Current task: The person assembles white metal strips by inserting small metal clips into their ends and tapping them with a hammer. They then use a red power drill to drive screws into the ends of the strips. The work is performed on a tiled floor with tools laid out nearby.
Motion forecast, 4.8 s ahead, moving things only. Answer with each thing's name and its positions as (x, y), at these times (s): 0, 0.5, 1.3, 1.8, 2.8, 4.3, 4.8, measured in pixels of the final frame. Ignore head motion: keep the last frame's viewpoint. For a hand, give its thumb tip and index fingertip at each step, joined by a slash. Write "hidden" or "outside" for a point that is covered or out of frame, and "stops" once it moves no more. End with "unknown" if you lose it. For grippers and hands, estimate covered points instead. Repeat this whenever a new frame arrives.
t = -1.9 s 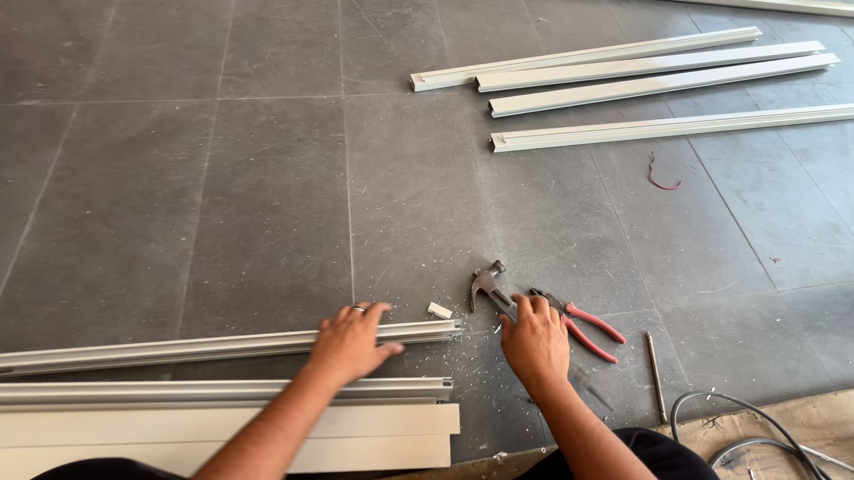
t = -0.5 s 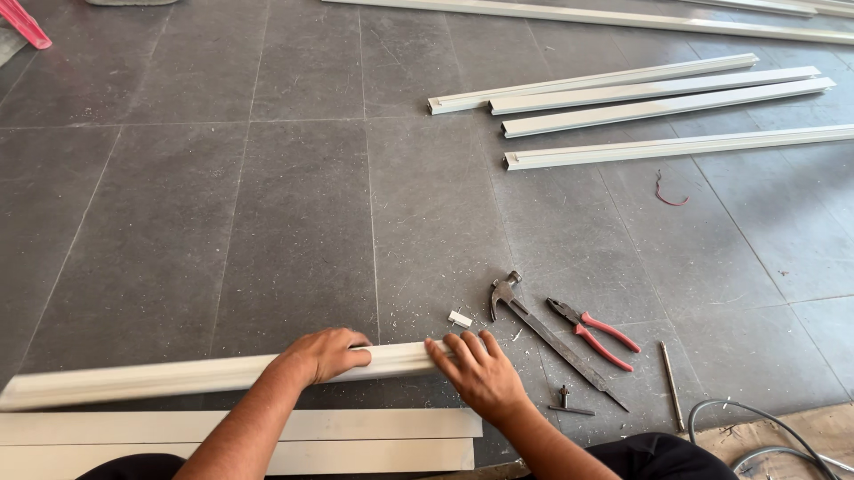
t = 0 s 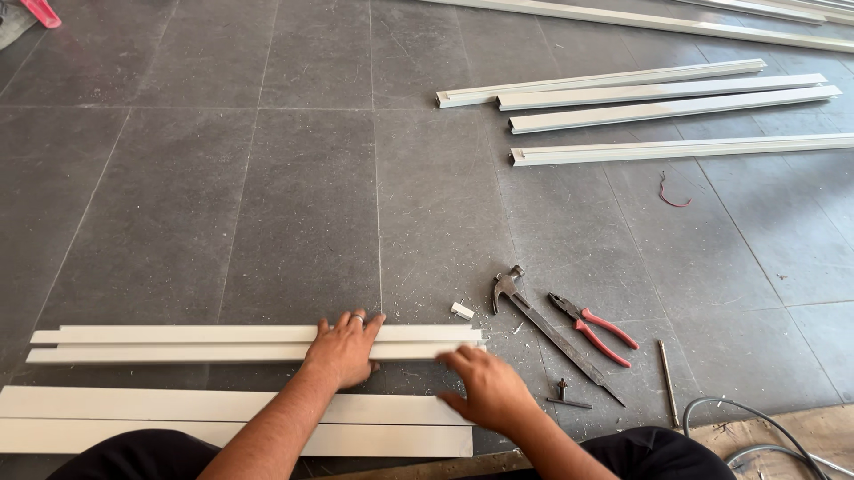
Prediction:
white metal strip: (236, 405) (237, 407) (252, 382) (250, 373) (246, 380) (244, 369) (242, 374)
white metal strip: (233, 437) (233, 437) (233, 437) (227, 440) (246, 399) (244, 387) (242, 392)
small white metal clip: (462, 311) (462, 311) (462, 311) (462, 311) (462, 311) (480, 300) (451, 358)
left hand: (373, 367)/(378, 314) (391, 382)/(392, 325) (359, 381)/(397, 337) (342, 381)/(368, 320) (350, 395)/(371, 317) (373, 404)/(370, 308) (448, 375)/(441, 356)
right hand: (443, 401)/(443, 359) (481, 425)/(459, 392) (486, 385)/(489, 368) (444, 446)/(448, 404) (470, 391)/(495, 331) (481, 309)/(491, 302) (457, 367)/(459, 339)

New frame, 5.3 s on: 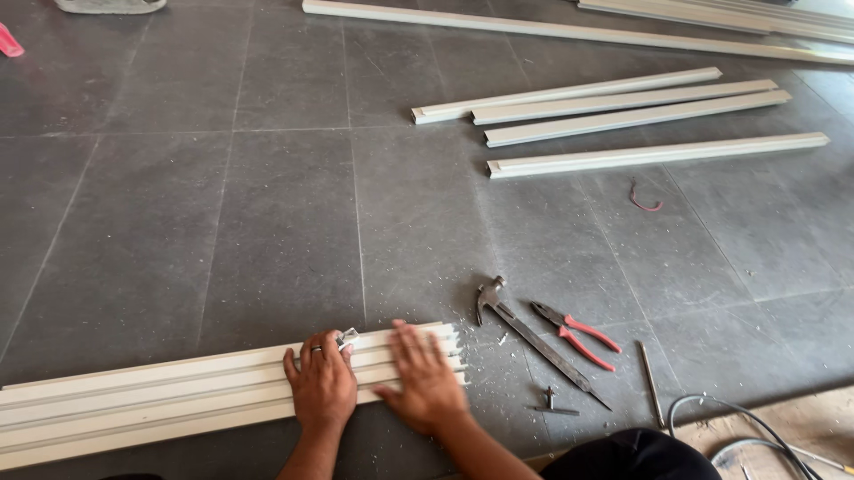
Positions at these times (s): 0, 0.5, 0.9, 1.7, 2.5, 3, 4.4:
small white metal clip: (346, 339) (354, 333) (433, 379) (444, 387) stops
left hand: (347, 349)/(334, 337) (356, 342)/(342, 326) (436, 390)/(429, 368) (442, 400)/(438, 380) stops
right hand: (374, 382)/(395, 331) (475, 368)/(483, 348) (458, 376)/(462, 371) (471, 370)/(470, 362) (483, 346)/(482, 338) (451, 380)/(450, 372) (517, 316)/(523, 310)

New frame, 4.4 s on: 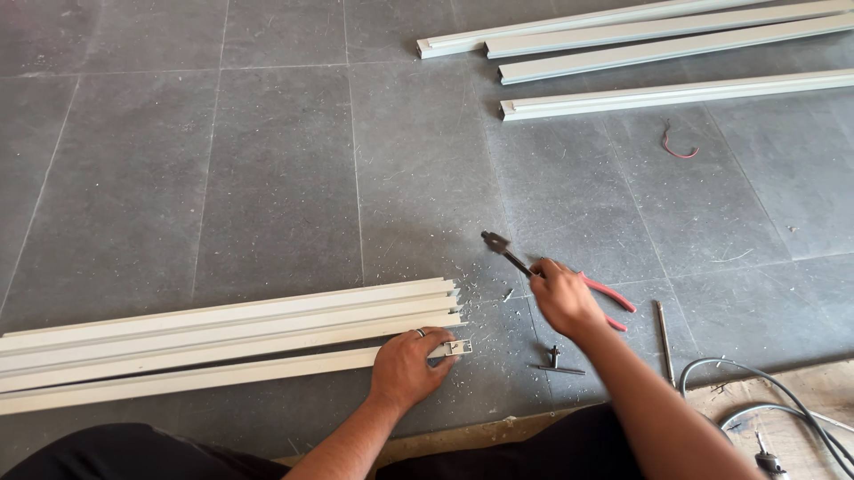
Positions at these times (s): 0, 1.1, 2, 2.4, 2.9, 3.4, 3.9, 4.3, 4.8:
claw hammer: (542, 281) (526, 348) (524, 296) (524, 291) (520, 291) (518, 293) (518, 293) (515, 297) (523, 323)
small white metal clip: (455, 348) (451, 353) (446, 314) (444, 315) (449, 318) stops
left hand: (454, 360)/(448, 342) (452, 362)/(446, 339) (453, 327)/(442, 307) (452, 330)/(440, 311) stops
right hand: (532, 277)/(538, 272) (504, 355)/(531, 364) (506, 288)/(518, 309) (506, 284)/(516, 305) (502, 285)/(513, 309) (498, 288)/(511, 314) (498, 287)/(512, 313) (496, 293)/(509, 313) (504, 324)/(510, 321)

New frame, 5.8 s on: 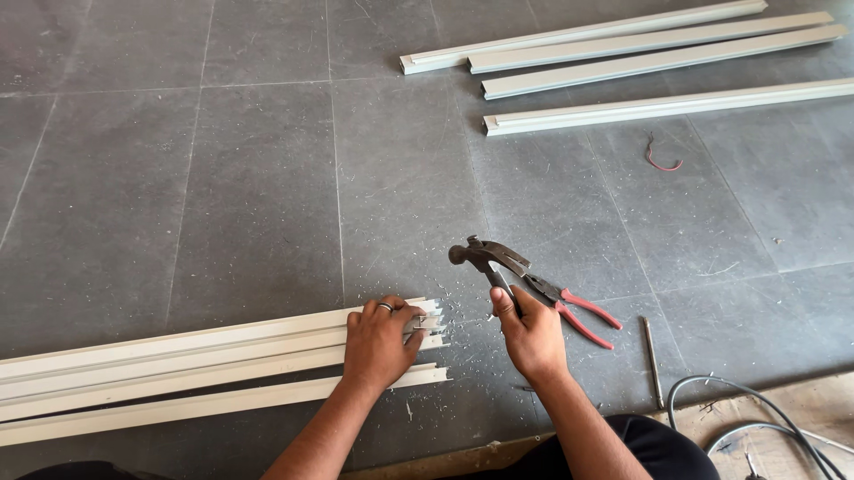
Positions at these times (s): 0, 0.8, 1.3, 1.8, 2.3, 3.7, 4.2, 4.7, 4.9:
claw hammer: (510, 296) (500, 306) (502, 303) (498, 303) (493, 306) (509, 335) (515, 287) (507, 292) (508, 291)
small white metal clip: (424, 323) (431, 322) (428, 322) (428, 323) (426, 324) (427, 326) (434, 318) (429, 297) (426, 307)
left hand: (423, 334)/(418, 313) (435, 335)/(428, 318) (432, 334)/(424, 317) (433, 334)/(425, 317) (432, 336)/(425, 317) (431, 339)/(423, 322) (435, 329)/(426, 309) (431, 308)/(422, 291) (427, 316)/(418, 300)
right hand: (495, 289)/(500, 315) (482, 298)/(495, 323) (483, 295)/(495, 323) (480, 296)/(492, 324) (476, 301)/(489, 328) (481, 327)/(495, 331) (507, 282)/(505, 311) (499, 284)/(500, 316) (499, 283)/(501, 314)

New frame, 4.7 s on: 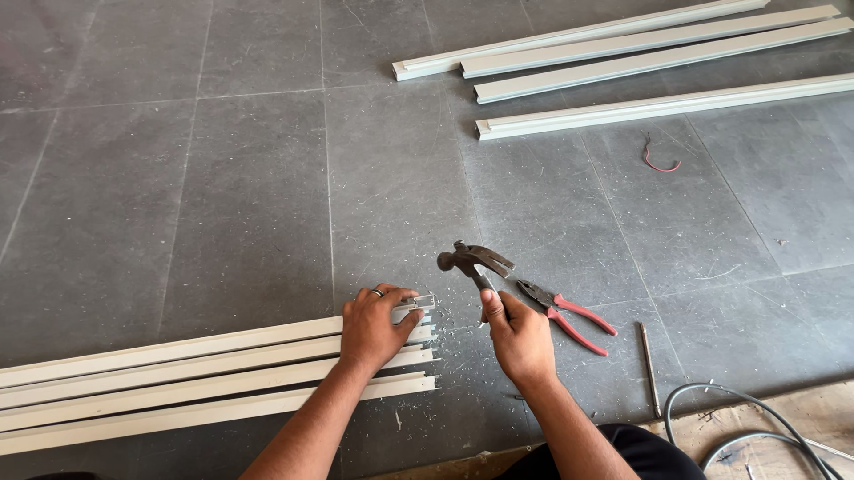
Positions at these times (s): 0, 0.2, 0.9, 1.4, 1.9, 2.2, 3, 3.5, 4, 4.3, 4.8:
white metal strip: (200, 340) (200, 340) (200, 340) (200, 340) (200, 340) (200, 340) (200, 340) (200, 340) (190, 356) (189, 354) (163, 85)
white metal strip: (200, 363) (200, 363) (200, 363) (200, 363) (200, 363) (200, 363) (200, 363) (200, 363) (189, 376) (189, 377) (142, 106)
white metal strip: (200, 388) (200, 388) (200, 388) (200, 388) (200, 388) (200, 388) (200, 388) (200, 388) (186, 398) (189, 399) (121, 125)
white metal strip: (200, 416) (200, 416) (200, 416) (200, 416) (200, 416) (200, 416) (200, 416) (200, 416) (182, 422) (185, 422) (96, 148)
claw hammer: (495, 299) (496, 298) (492, 301) (491, 302) (482, 315) (476, 330) (508, 320) (520, 328) (520, 343) (529, 340) (529, 340)
small white metal clip: (418, 304) (415, 314) (415, 312) (411, 311) (409, 310) (407, 313) (412, 309) (407, 289) stops
left hand: (421, 316)/(413, 297) (418, 323)/(409, 306) (418, 325)/(412, 308) (417, 324)/(410, 308) (418, 324)/(410, 307) (416, 324)/(404, 308) (421, 319)/(414, 299) (411, 312)/(377, 258) (285, 415)/(320, 327) (296, 412)/(319, 318) (9, 23)/outside
right hand: (486, 291)/(489, 323) (485, 290)/(490, 322) (481, 290)/(486, 324) (477, 293)/(484, 324) (463, 307)/(478, 331) (449, 320)/(472, 340) (482, 305)/(501, 324) (495, 321)/(518, 326) (482, 330)/(496, 305) (487, 338)/(505, 310) (423, 378)/(464, 321)

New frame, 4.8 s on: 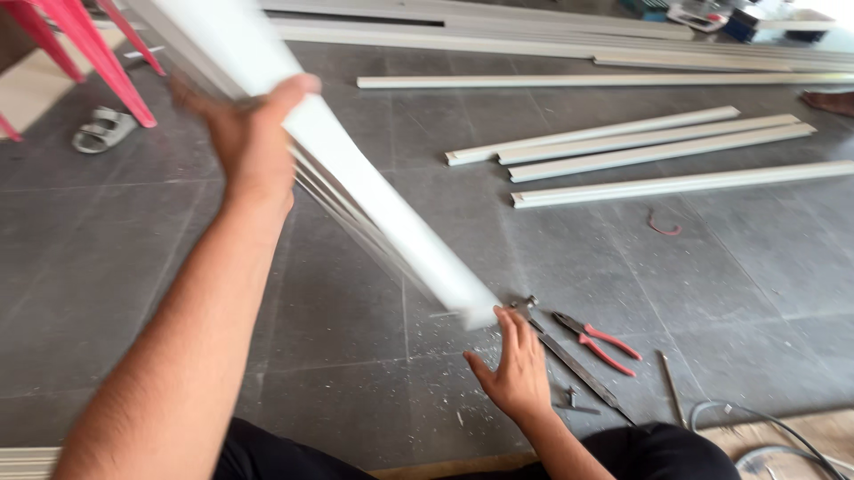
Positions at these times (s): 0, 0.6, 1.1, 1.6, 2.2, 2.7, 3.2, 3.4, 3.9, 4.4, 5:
white metal strip: (320, 133) (278, 336) (279, 335) (286, 332) (286, 332) (286, 328) stops
white metal strip: (310, 144) (277, 353) (276, 350) (283, 347) stops
white metal strip: (299, 153) (277, 371) (271, 367) (278, 364) stops
white metal strip: (290, 164) (276, 386) (265, 381) (275, 378) (275, 378) (276, 373) (273, 374) (273, 374) (274, 378) stops
small white metal clip: (456, 291) (456, 291) (456, 291) (456, 291) (456, 291) (481, 303) (460, 345) (445, 342) (458, 351) (461, 366) (460, 364)
left hand: (302, 93)/(178, 70) (243, 321)/(247, 353) (399, 398)/(390, 317) (393, 396)/(391, 317) (389, 395)/(391, 318) (404, 391)/(395, 312) (458, 361)/(453, 343) (450, 357)/(444, 339) (464, 369)/(457, 351) (466, 379)/(459, 362) (464, 379)/(457, 364)
right hand: (470, 356)/(503, 307) (472, 387)/(447, 317) (435, 376)/(443, 307) (489, 328)/(482, 314) (471, 308)/(479, 280) (482, 316)/(475, 302) (468, 358)/(469, 330) (477, 352)/(486, 343) (478, 370)/(477, 374) (485, 370)/(476, 374) (475, 363)/(477, 366)

